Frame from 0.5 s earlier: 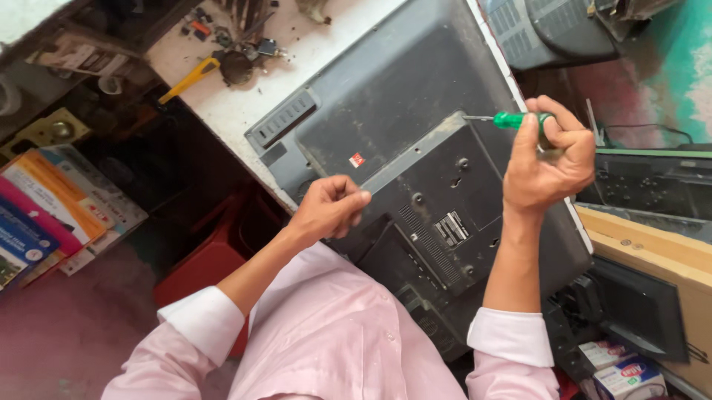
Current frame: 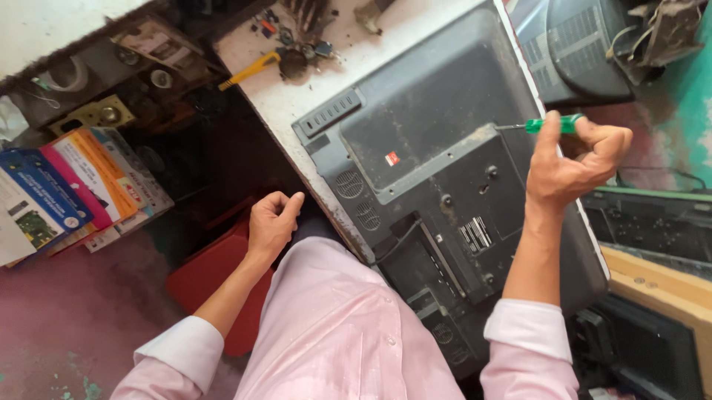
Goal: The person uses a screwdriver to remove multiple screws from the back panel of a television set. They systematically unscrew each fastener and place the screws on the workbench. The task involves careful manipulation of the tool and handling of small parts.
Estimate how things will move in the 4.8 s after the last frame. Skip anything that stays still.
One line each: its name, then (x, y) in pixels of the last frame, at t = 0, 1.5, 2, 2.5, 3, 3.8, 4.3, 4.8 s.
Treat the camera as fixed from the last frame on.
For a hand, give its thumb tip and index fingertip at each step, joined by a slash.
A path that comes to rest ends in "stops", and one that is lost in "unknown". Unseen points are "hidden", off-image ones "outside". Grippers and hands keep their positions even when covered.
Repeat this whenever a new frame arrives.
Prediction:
green-handled screwdriver: (540, 126) (542, 135) (543, 132) (537, 136) (554, 135) (551, 133) hidden hidden
red and black hand tool: hidden outside (243, 230) hidden hidden hidden hidden hidden
black power cord: (395, 247) (395, 247) (395, 247) (395, 247) (395, 247) (395, 247) (395, 247) (348, 266)
left hand: (301, 194)/(293, 216) outside (237, 244)/(237, 217) (335, 197)/(349, 186) (369, 208)/(372, 202) (354, 213)/(357, 202) (314, 232)/(308, 196) (358, 262)/(357, 254)
right hand: (552, 114)/(578, 132) (570, 107)/(590, 133) (585, 107)/(599, 141) (581, 96)/(595, 120) (605, 109)/(623, 131) (597, 104)/(610, 127) unknown

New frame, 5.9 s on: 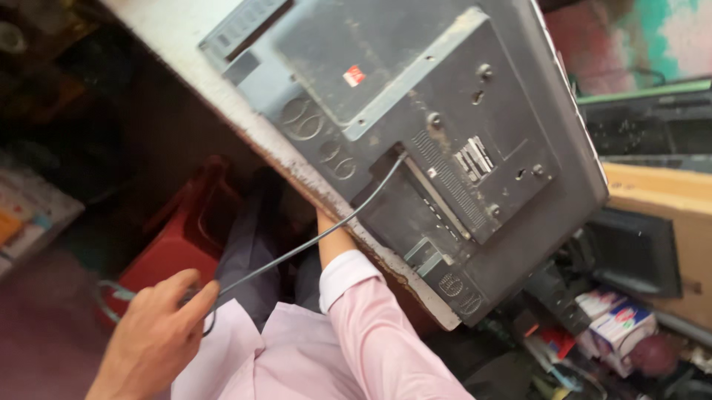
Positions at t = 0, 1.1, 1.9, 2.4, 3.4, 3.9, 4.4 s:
black power cord: (228, 289) (388, 101) (324, 34) stops
left hand: (199, 313)/(214, 287) (397, 61)/(423, 66) (280, 46)/(308, 30) (490, 366)/(528, 304) unknown
right hand: (325, 162)/(333, 157) (424, 290)/(424, 282) (467, 304)/(477, 292) outside/(593, 335) (544, 290)/(554, 290) (514, 299)/(522, 295) (526, 308)/(532, 303)

